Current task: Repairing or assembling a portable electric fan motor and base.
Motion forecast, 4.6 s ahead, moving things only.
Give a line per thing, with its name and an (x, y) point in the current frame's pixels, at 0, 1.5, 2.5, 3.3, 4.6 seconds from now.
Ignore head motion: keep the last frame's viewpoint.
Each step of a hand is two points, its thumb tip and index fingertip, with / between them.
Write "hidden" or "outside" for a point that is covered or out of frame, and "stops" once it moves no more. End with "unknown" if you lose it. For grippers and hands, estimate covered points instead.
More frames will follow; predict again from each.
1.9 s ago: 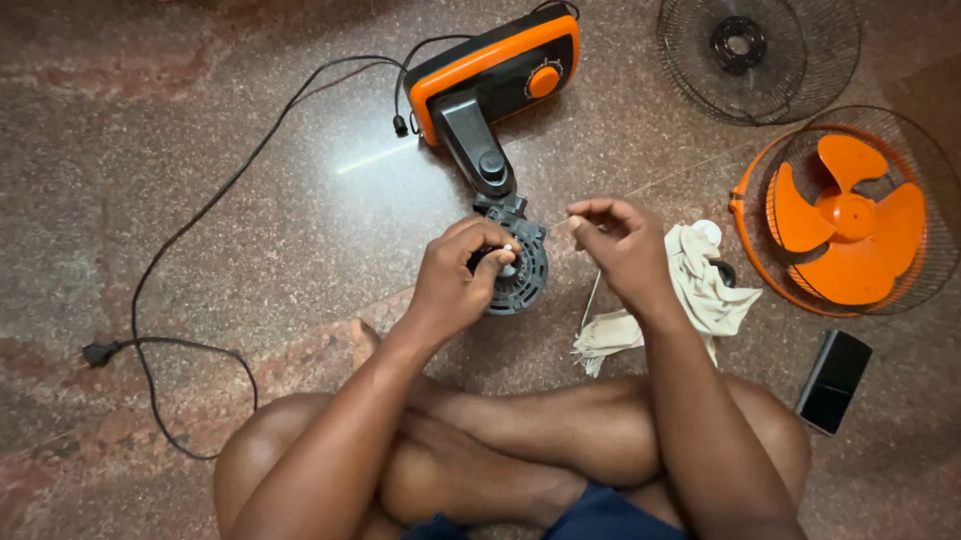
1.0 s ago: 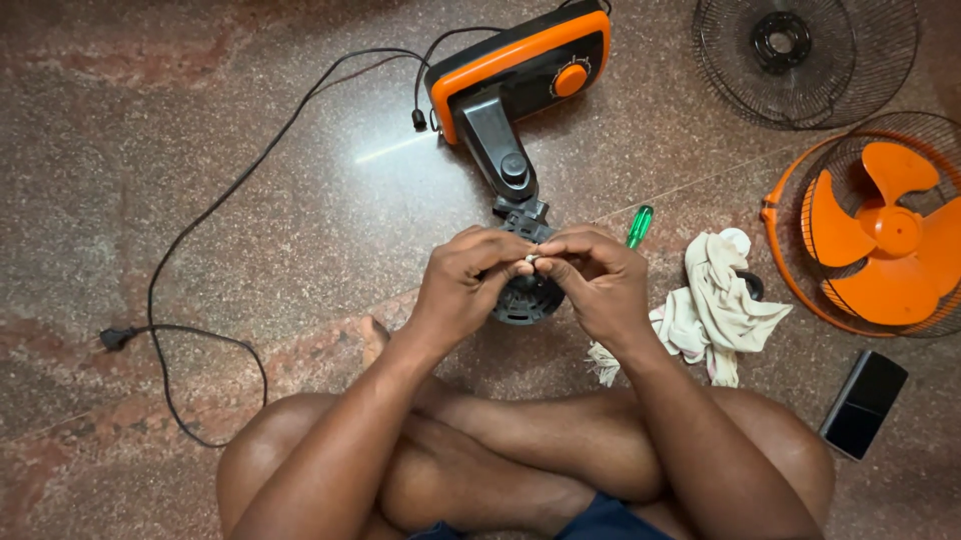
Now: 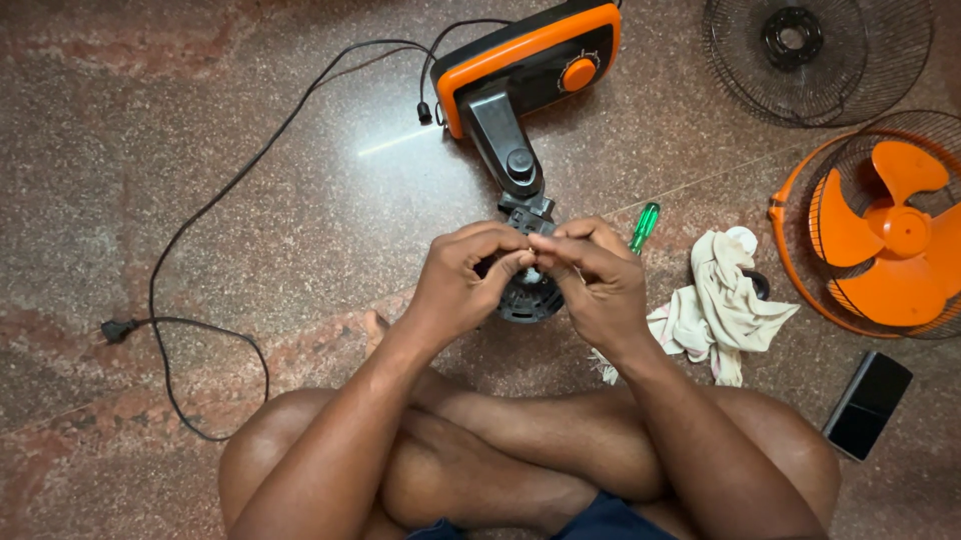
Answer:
small metal screw: (532, 251) (508, 249) (515, 251) (515, 263) (511, 263)
left hand: (528, 258)/(530, 248) (500, 253)/(498, 244) (511, 251)/(508, 246) (512, 267)/(513, 257) (507, 274)/(506, 257)
right hand: (541, 260)/(534, 238) (544, 274)/(551, 268) (551, 272)/(556, 271) stops

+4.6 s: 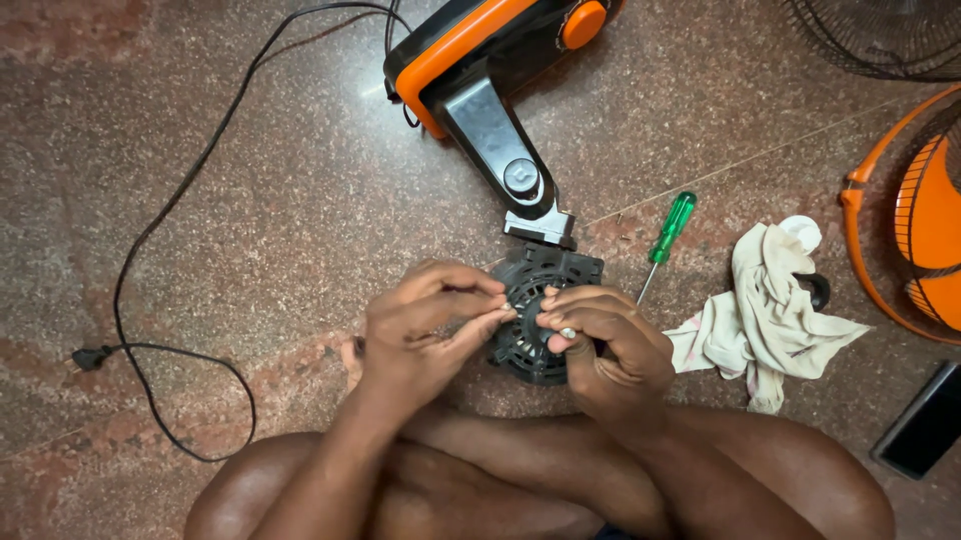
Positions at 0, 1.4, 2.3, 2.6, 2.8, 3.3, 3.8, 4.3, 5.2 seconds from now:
small metal screw: (508, 307) hidden hidden hidden hidden hidden hidden (487, 278) (502, 310)
left hand: (502, 320)/(499, 302) (483, 275)/(487, 284) (464, 254)/(480, 261) (465, 253)/(479, 263) (465, 254)/(481, 263) (468, 250)/(480, 261) (478, 250)/(489, 262) (482, 289)/(485, 265) (484, 316)/(502, 299)
right hand: (555, 320)/(561, 328) (542, 325)/(556, 324) (532, 336)/(547, 324) (539, 331)/(549, 325) (537, 328)/(547, 322) (532, 323)/(542, 320) stops

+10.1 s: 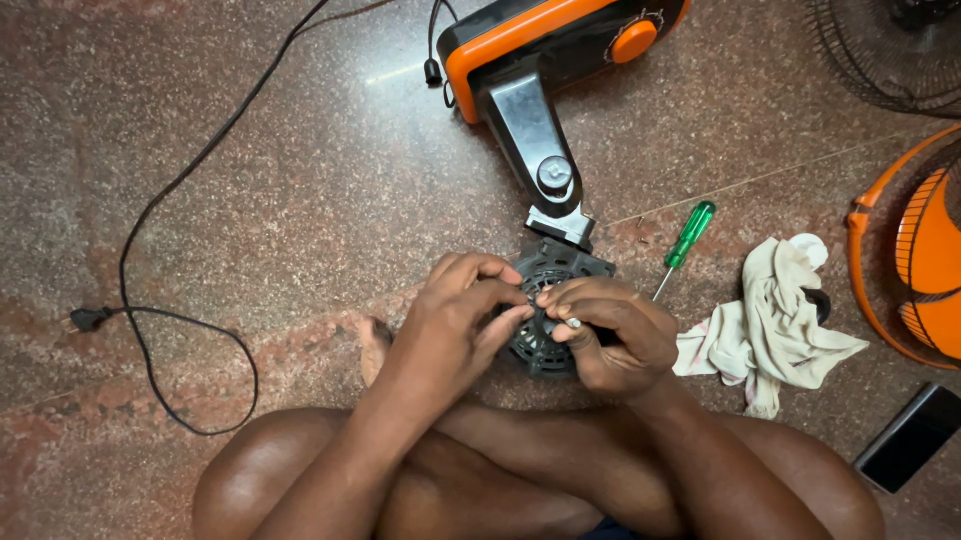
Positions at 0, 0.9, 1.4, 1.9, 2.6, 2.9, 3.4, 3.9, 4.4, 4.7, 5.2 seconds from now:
green-handled screwdriver: (676, 258) (676, 258) (676, 258) (676, 258) (676, 258) (676, 258) (676, 258) (699, 204) (911, 190) (916, 377) (663, 316)
left hand: (523, 318)/(517, 299) (529, 318)/(528, 294) (524, 320)/(532, 292) (522, 311)/(530, 286) (530, 300)/(530, 282) (530, 300)/(538, 282) (533, 286)/(535, 271) (535, 282)/(540, 264) (533, 281)/(543, 262) (536, 283)/(547, 257) (536, 272)/(548, 244)
right hand: (553, 317)/(564, 313) (554, 314)/(565, 310) (557, 314)/(568, 306) (554, 305)/(567, 300) (562, 297)/(575, 290) (566, 293)/(580, 288) (613, 292)/(598, 269) (688, 187)/(741, 178) (935, 182)/outside outside (667, 311)/(882, 325)

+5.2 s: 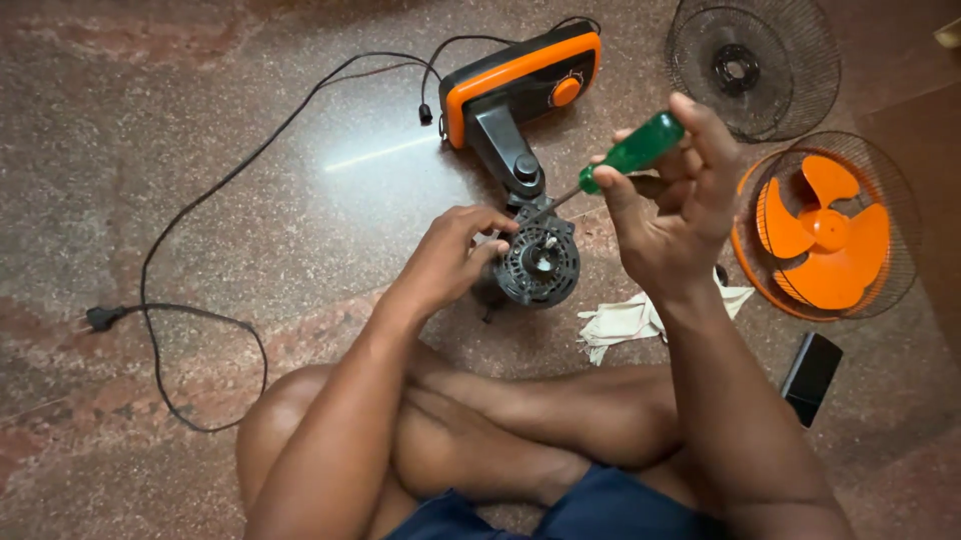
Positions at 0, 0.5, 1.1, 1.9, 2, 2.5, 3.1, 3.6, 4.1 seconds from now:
green-handled screwdriver: (598, 175) (578, 173) (570, 172) (566, 173) (565, 174) (545, 191) (551, 209) (562, 223) (586, 251)
left hand: (506, 249)/(512, 228) (506, 253)/(516, 229) (502, 244)/(517, 224) (505, 243)/(518, 221) (511, 242)/(519, 217) (532, 235)/(530, 218) (519, 242)/(538, 226) (512, 241)/(530, 219) (507, 285)/(507, 234)
right hand: (599, 173)/(678, 116) (570, 164)/(634, 90) (563, 169)/(621, 90) (561, 168)/(615, 90) (557, 170)/(610, 91) (547, 193)/(583, 121) (538, 218)/(559, 153) (563, 234)/(582, 193) (603, 256)/(624, 232)

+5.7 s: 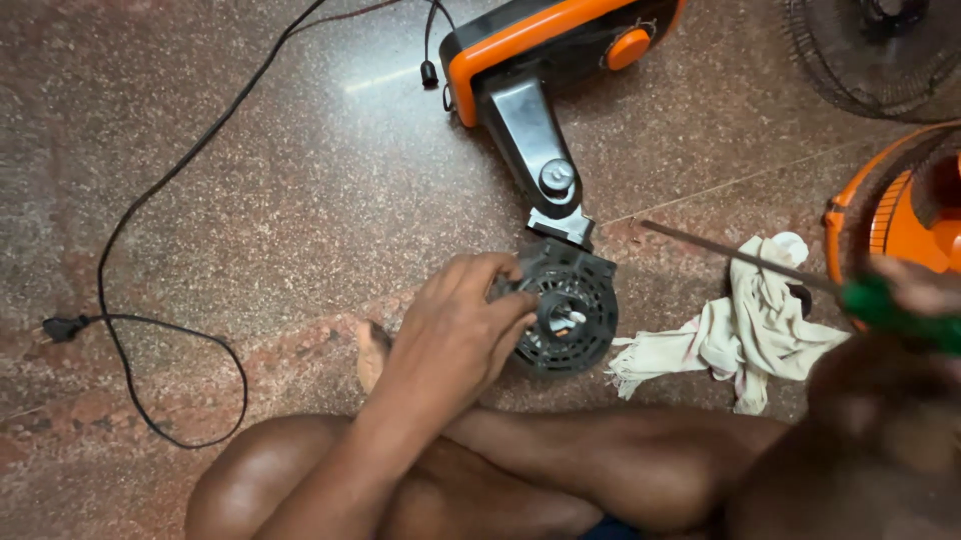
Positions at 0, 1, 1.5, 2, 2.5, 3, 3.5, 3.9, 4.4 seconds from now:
green-handled screwdriver: (848, 294) (789, 228) (778, 226) (701, 217) (678, 215) (676, 217) (603, 239) stops
left hand: (530, 326)/(530, 302) (491, 295)/(482, 283) (486, 299)/(480, 287) (488, 301)/(483, 298) (497, 311)/(491, 307) (503, 311)/(493, 306) (506, 331)/(505, 310) (502, 327)/(512, 307) (500, 319)/(498, 312)
right hand: (937, 322)/(945, 274) (845, 259)/(891, 233) (819, 242)/(902, 211) (720, 189)/(762, 155) (691, 190)/(727, 154) (688, 192)/(723, 148) (609, 215)/(633, 197) (584, 216)/(624, 200) (585, 216)/(626, 197)

